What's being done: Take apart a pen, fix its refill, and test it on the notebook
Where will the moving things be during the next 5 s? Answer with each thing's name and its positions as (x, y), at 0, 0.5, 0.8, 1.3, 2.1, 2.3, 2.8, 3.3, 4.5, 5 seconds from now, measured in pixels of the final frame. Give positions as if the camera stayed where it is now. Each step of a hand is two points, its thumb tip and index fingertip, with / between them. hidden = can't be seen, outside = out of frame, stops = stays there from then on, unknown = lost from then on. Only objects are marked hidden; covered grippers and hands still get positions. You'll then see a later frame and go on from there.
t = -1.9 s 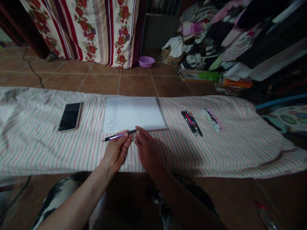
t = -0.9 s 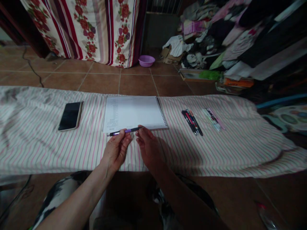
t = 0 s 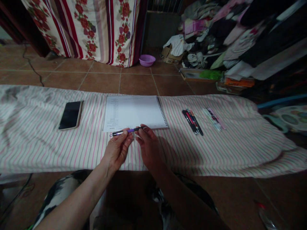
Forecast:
left hand: (127, 133)/(128, 130) (124, 132)/(124, 132) (125, 132)/(125, 132) (126, 132)/(126, 132) (124, 133)/(124, 132) (124, 132)/(125, 132) (123, 132)/(124, 131) (124, 133)/(125, 132) (123, 133)/(124, 132) (121, 133)/(122, 132)

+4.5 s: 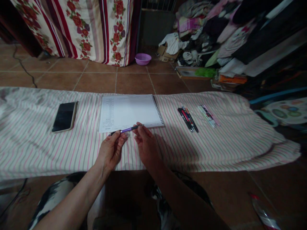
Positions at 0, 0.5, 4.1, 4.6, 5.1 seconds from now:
purple and black pen: (127, 130) (125, 130) (136, 130) stops
left hand: (119, 133)/(120, 132) (118, 133)/(118, 132) (128, 137)/(129, 130) stops

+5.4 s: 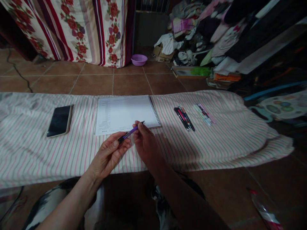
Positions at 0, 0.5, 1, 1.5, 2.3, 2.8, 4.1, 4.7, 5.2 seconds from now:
purple and black pen: (130, 132) (129, 132) (122, 135) (123, 135) (129, 132) (125, 132) (124, 132) (125, 130) (134, 128)
left hand: (121, 142)/(124, 134) (118, 144)/(120, 135) (116, 145)/(119, 140) (120, 144)/(123, 139) (114, 148)/(117, 142) (110, 145)/(113, 139) (108, 144)/(111, 139) stops
right hand: (135, 131)/(132, 124) (134, 125)/(131, 119) (125, 128)/(127, 121) (131, 128)/(124, 123) (118, 124)/(117, 124) (112, 128)/(115, 127) (113, 130)/(113, 131) (114, 129)/(114, 131) (122, 126)/(123, 128)

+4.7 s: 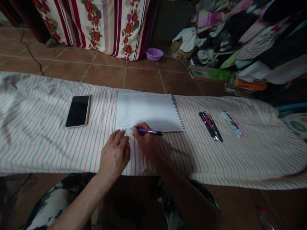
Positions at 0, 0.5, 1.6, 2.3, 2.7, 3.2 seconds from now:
purple and black pen: (147, 131) (158, 130) (154, 125) (157, 126) (155, 127) (154, 127)
left hand: (127, 143)/(129, 138) (128, 142)/(130, 137) (133, 140)/(136, 133) stops
right hand: (134, 128)/(134, 130) (144, 125)/(144, 128) (141, 122)/(141, 126) (145, 125)/(145, 129) stops

